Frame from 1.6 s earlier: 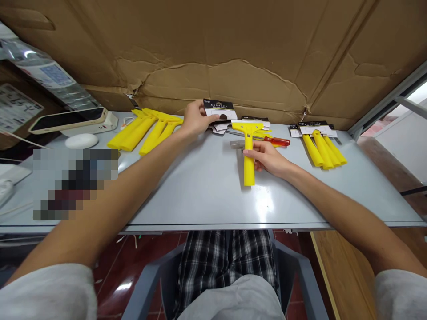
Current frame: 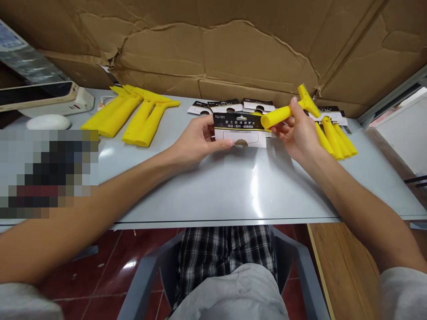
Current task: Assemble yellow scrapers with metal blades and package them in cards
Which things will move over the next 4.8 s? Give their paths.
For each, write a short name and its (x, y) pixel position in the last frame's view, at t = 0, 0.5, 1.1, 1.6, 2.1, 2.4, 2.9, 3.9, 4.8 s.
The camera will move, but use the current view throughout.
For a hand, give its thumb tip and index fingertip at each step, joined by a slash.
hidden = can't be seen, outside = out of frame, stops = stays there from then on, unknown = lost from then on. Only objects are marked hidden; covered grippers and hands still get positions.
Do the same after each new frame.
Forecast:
yellow scraper with blade: (290, 110) (275, 118) (267, 126) (257, 128) (262, 118) (249, 128) (243, 159) (246, 156) (238, 176)
black and white packaging card: (240, 130) (244, 132) (250, 136) (242, 138) (239, 124) (261, 107) (240, 130) (231, 127) (234, 150)
left hand: (242, 144)/(239, 128) (243, 142)/(236, 130) (244, 140)/(227, 127) (245, 138)/(234, 125) (243, 134)/(239, 139) (249, 149)/(245, 155) (242, 131)/(238, 137) (229, 125)/(223, 129) (232, 152)/(230, 147)
right hand: (290, 89)/(286, 110) (258, 109)/(263, 122) (247, 125)/(253, 131) (252, 118)/(250, 128) (245, 132)/(253, 126) (267, 111)/(281, 113) (252, 130)/(266, 118) (230, 154)/(240, 147) (243, 159)/(245, 150)

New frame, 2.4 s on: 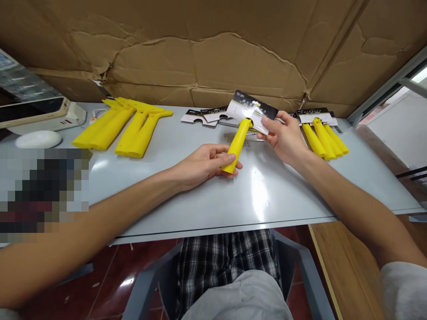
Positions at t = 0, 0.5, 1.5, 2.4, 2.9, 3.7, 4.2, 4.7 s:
yellow scraper with blade: (242, 133) (238, 164) (241, 161) (234, 181) (235, 168) (236, 165) (238, 167) (239, 173)
black and white packaging card: (252, 112) (233, 136) (224, 133) (229, 155) (232, 145) (233, 143) (232, 143) (228, 149)
left hand: (242, 154)/(240, 160) (234, 138)/(231, 143) (222, 131)/(216, 136) (226, 158)/(225, 153) (224, 153)/(225, 135) (210, 177)/(204, 157) (211, 177)/(205, 156) (213, 177)/(208, 156)
right hand: (258, 116)/(272, 117) (244, 135)/(258, 123) (224, 160)/(235, 152) (239, 164)/(240, 154) (243, 153)/(242, 143) (255, 174)/(261, 152) (236, 155)/(242, 152) (233, 163)/(230, 154)

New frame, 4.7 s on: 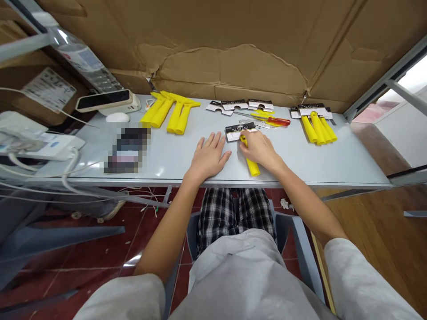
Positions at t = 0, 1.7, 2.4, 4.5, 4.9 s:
yellow scraper with blade: (248, 151) (319, 124) stops
black and white packaging card: (240, 132) (315, 107) stops
yellow scraper handle: (175, 115) (175, 115) (175, 115) (175, 115) (194, 120)
small yellow clamp plate: hidden (266, 121) (260, 115) (274, 123) (273, 124)
left hand: (229, 152)/(225, 138) (227, 152)/(222, 139) (228, 123)/(228, 123) (194, 112)/(177, 104) unknown
right hand: (244, 143)/(241, 137) (315, 113)/(321, 107) (263, 122)/(263, 125) (281, 114)/(281, 117) (280, 114)/(280, 116)

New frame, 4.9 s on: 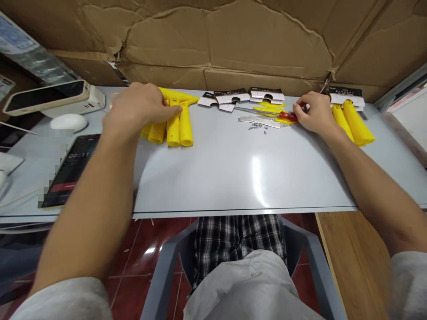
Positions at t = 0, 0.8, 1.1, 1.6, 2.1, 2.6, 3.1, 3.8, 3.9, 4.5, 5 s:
yellow scraper handle: (175, 122) (245, 145) (252, 150) (230, 141) (232, 143) (239, 154) (240, 158) stops
thin metal blade: (260, 122) (260, 122) (260, 122) (260, 122) (260, 122) (260, 122) (260, 122) (260, 122) (260, 122) (263, 123) (267, 126)
right hand: (295, 107)/(293, 109) (271, 104)/(267, 111) (256, 127)/(261, 124) (284, 116)/(284, 119) (290, 115)/(288, 118) (279, 126)/(277, 125) (278, 128)/(277, 125) (276, 125)/(275, 126) (277, 124)/(274, 127) (279, 128)/(273, 126) (280, 130)/(279, 130)

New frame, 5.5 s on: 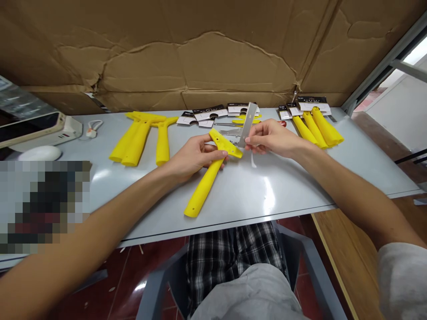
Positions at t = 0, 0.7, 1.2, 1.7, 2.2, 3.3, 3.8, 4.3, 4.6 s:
yellow scraper handle: (210, 173) (207, 173) (206, 173) (206, 172) (206, 171) (212, 176) (224, 172) (236, 178) (232, 181)
thin metal blade: (248, 124) (235, 138) (240, 139) (235, 144) (233, 124) (228, 134) (229, 131) (226, 140) (227, 142)
left hand: (232, 153)/(227, 147) (236, 153)/(227, 147) (239, 154)/(228, 150) (239, 154)/(228, 148) (226, 138)/(224, 146) (222, 140)/(223, 149) (224, 144)/(218, 135) (230, 148)/(221, 143) (230, 149)/(222, 142)
right hand: (238, 145)/(250, 146) (233, 133)/(241, 138) (239, 129)/(249, 132) (240, 141)/(237, 131) (245, 132)/(252, 141) (234, 139)/(251, 152) (236, 135)/(239, 135) (236, 145)/(240, 145) (234, 148)/(240, 147)

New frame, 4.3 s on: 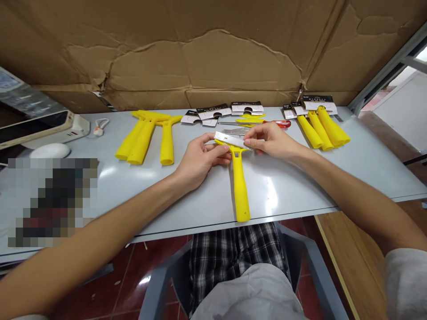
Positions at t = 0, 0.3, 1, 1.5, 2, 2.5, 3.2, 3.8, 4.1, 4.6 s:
left hand: (234, 147)/(225, 142) (234, 148)/(226, 141) (226, 141)/(224, 143) (223, 141)/(217, 134) (220, 143)/(212, 134) (225, 147)/(215, 135) (224, 147)/(208, 135) (223, 147)/(211, 135) (221, 148)/(208, 136) (221, 147)/(208, 138)

